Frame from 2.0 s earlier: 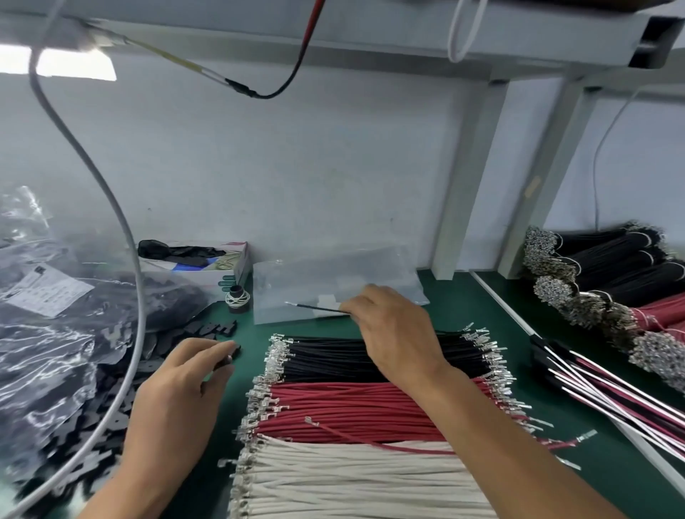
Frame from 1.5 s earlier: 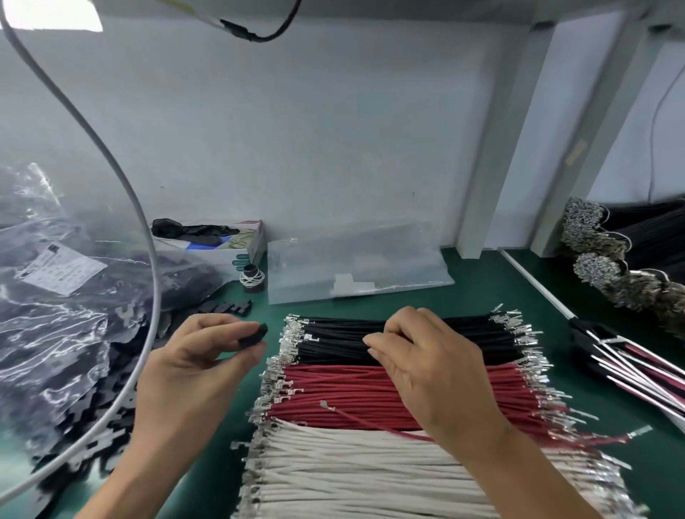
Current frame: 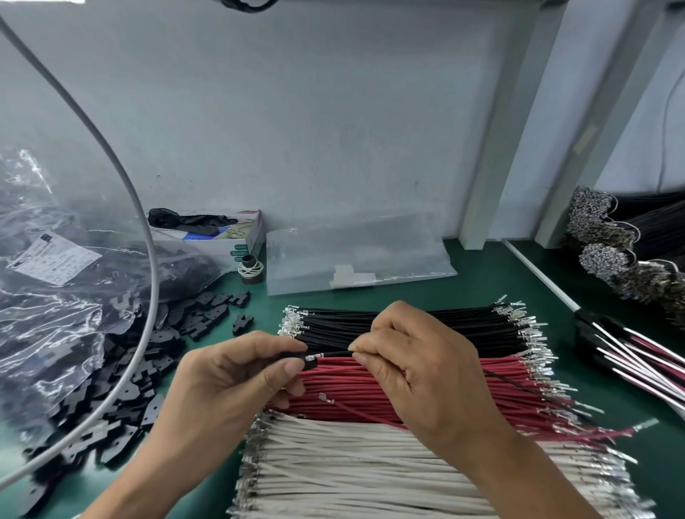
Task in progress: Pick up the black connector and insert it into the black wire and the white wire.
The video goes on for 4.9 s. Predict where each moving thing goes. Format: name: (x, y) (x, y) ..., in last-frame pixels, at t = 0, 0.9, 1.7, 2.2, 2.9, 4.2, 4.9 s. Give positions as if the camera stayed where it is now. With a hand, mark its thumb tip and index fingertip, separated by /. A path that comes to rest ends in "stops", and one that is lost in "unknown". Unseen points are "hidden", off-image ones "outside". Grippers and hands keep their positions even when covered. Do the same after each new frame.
black plastic connector: (300, 362) (303, 367) (305, 375) (306, 377) (307, 378) (292, 361) (286, 371)
black wire with metal terminals: (444, 366) (447, 376) (454, 388) (458, 389) (454, 390) (457, 358) (417, 320)
red wire with metal terminals: (524, 437) (524, 437) (524, 437) (524, 437) (524, 437) (472, 410) (470, 419)
left hand: (295, 371)/(302, 349) (308, 371)/(307, 353) (310, 393)/(312, 367) (312, 390)/(313, 368) (319, 387)/(315, 366) (294, 363)/(299, 357) (289, 372)/(298, 365)
right hand: (358, 345)/(359, 348) (355, 357)/(353, 359) (337, 365)/(342, 375) (339, 363)/(344, 374) (335, 362)/(340, 374) (350, 351)/(336, 355) (362, 355)/(347, 363)

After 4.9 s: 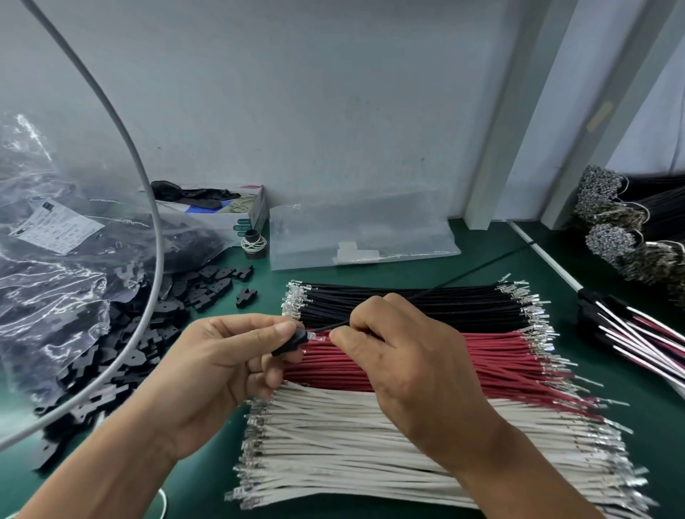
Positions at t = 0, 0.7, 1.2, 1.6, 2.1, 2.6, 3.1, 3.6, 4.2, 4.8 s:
black plastic connector: (291, 339) (283, 340) (302, 336) (300, 340) (304, 350) (293, 330) (290, 331) (286, 328) (286, 328) (297, 343)
black wire with metal terminals: (423, 292) hidden hidden (461, 366) (457, 369) (460, 358) (442, 353) (445, 353) (489, 360) (469, 361)
red wire with metal terminals: (476, 380) (461, 375) (462, 359) (462, 361) (459, 361) (444, 342) (441, 344) (445, 344) hidden hidden
white wire with metal terminals: hidden hidden hidden hidden hidden hidden (455, 416) (440, 414) (465, 381) (471, 394)
left hand: (294, 339)/(302, 334) (290, 332)/(303, 337) (312, 355)/(314, 322) (307, 357)/(308, 332) (314, 366)/(314, 342) (302, 343)/(302, 321) (298, 344)/(299, 321) (290, 343)/(290, 315) (292, 340)/(288, 317) (306, 359)/(303, 336)
right hand: (366, 325)/(352, 333) (345, 333)/(336, 333) (341, 328)/(336, 327) (338, 342)/(338, 350) (336, 343)/(339, 353) (324, 392)/(333, 386) (308, 397)/(320, 399) (325, 372)/(330, 380) (352, 326)/(347, 328) (341, 333)/(341, 342)

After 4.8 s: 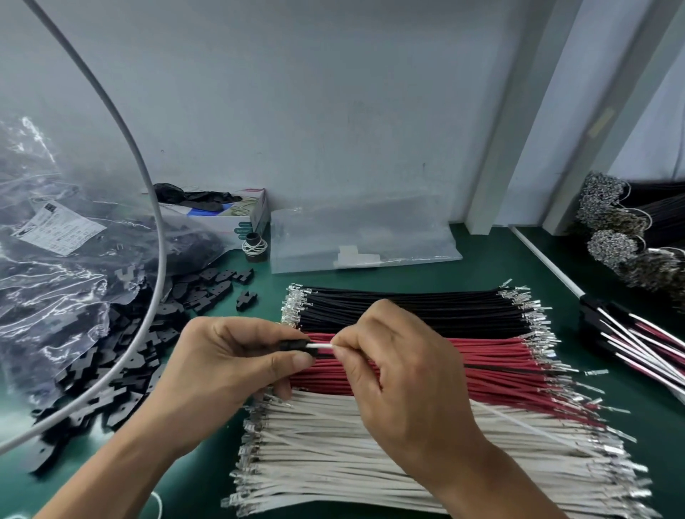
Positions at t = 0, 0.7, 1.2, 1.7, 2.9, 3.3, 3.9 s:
black plastic connector: (295, 347) (298, 345) outside (645, 201) hidden hidden hidden
black wire with metal terminals: (469, 367) (569, 283) outside outside hidden hidden hidden
white wire with metal terminals: (471, 401) (477, 394) outside outside hidden hidden hidden
black plastic connector: hidden hidden hidden hidden (238, 305) (251, 303) (278, 331)
black wire with metal terminals: hidden hidden hidden hidden (437, 289) (447, 297) (441, 336)
left hand: (304, 363)/(302, 340) (301, 364)/(302, 337) (235, 320)/(258, 281) (230, 349)/(238, 337) (243, 315)/(246, 300) (263, 314)/(266, 293) (295, 346)/(295, 320)
right hand: (340, 337)/(340, 346) (338, 333)/(337, 338) (644, 138)/(592, 161) outside (350, 272)/(344, 274) (364, 294)/(361, 290) (347, 324)/(339, 320)

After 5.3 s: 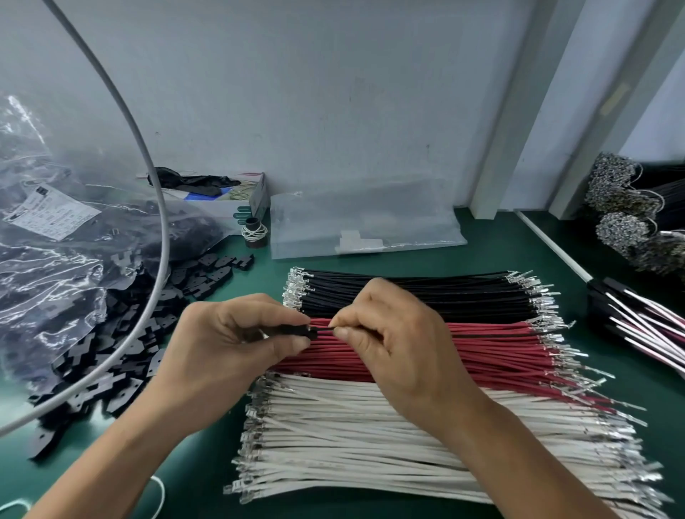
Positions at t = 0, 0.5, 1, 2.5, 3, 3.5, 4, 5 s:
black plastic connector: (293, 332) (298, 335) (274, 306) (286, 307) (284, 307) (298, 329) stops
black wire with metal terminals: (455, 337) (452, 339) (419, 312) (430, 295) hidden hidden hidden hidden
left hand: (304, 346)/(310, 325) (319, 346)/(310, 323) (290, 314)/(284, 293) (277, 303)/(284, 299) (275, 299)/(285, 300) (298, 321)/(296, 321) (296, 323)/(298, 324) (292, 318)/(295, 314)
right hand: (338, 323)/(336, 326) (336, 327)/(337, 332) (322, 363)/(323, 345) (357, 307)/(354, 323) (350, 314)/(347, 329) (363, 334)/(368, 352) (349, 334)/(355, 349) (350, 329)/(352, 345)

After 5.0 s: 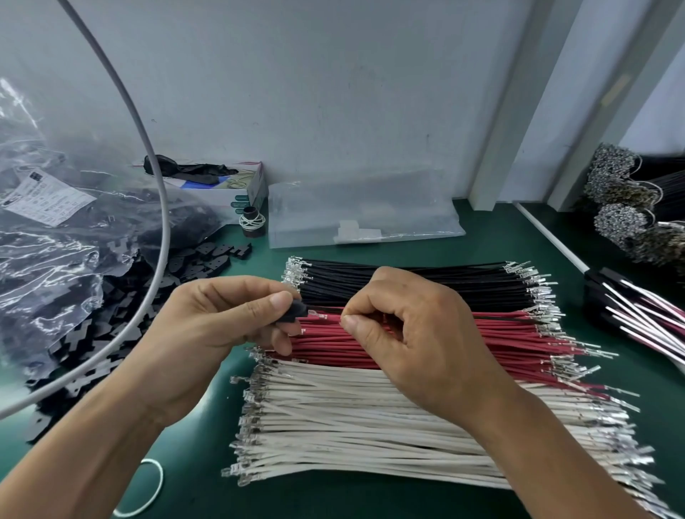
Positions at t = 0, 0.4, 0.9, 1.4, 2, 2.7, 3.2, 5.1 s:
black plastic connector: (294, 310) (297, 314) (306, 317) (303, 320) (299, 305) (289, 302) (294, 302) (368, 169)
black wire with metal terminals: hidden hidden hidden hidden (436, 313) (422, 311) (414, 310) (456, 239)
red wire with metal terminals: (466, 337) (465, 340) (456, 340) (457, 341) (442, 320) (434, 322) (425, 327) (460, 250)
white wire with metal terminals: hidden hidden hidden hidden hidden (409, 352) (439, 315) (459, 241)
left hand: (290, 302)/(293, 300) (285, 307)/(303, 300) (304, 314)/(317, 295) (318, 328)/(317, 315) (300, 314)/(305, 298) (292, 315)/(295, 296) (292, 315)/(294, 296) (228, 270)/(226, 255)
right hand: (348, 315)/(350, 330) (344, 318)/(346, 335) (332, 316)/(336, 333) (334, 316)/(341, 328) (281, 416)/(293, 382) (336, 315)/(337, 330) (364, 276)/(366, 292) (421, 229)/(403, 244)

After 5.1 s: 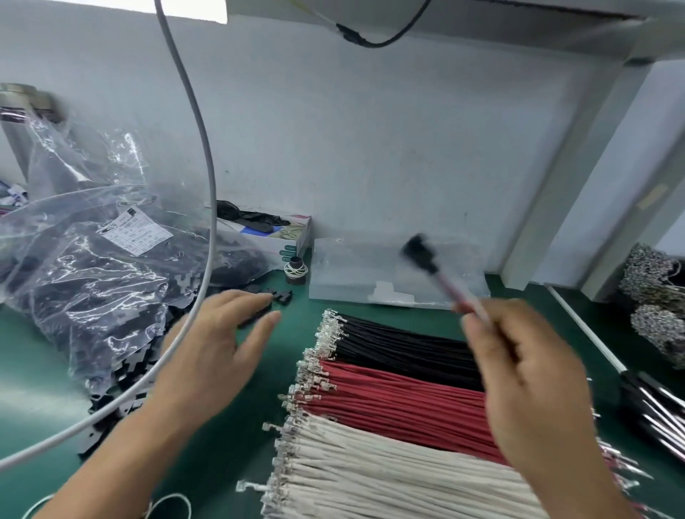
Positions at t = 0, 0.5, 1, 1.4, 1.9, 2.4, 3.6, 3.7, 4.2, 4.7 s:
black plastic connector: (420, 253) (542, 275) (649, 294) (636, 390) hidden hidden hidden hidden hidden hidden
black wire with metal terminals: (498, 332) (662, 339) outside hidden hidden hidden hidden hidden hidden hidden
red wire with metal terminals: (501, 342) (664, 348) outside hidden hidden hidden hidden hidden hidden hidden
white wire with metal terminals: (503, 337) (672, 347) outside outside hidden hidden hidden hidden hidden hidden
black plastic connector: hidden hidden (252, 312) (269, 327) (274, 327) (283, 330) (323, 358) (322, 363) (328, 376) (334, 378)
black wire with metal terminals: hidden hidden hidden hidden hidden (467, 354) (476, 396) (475, 398) (489, 412) (488, 411)

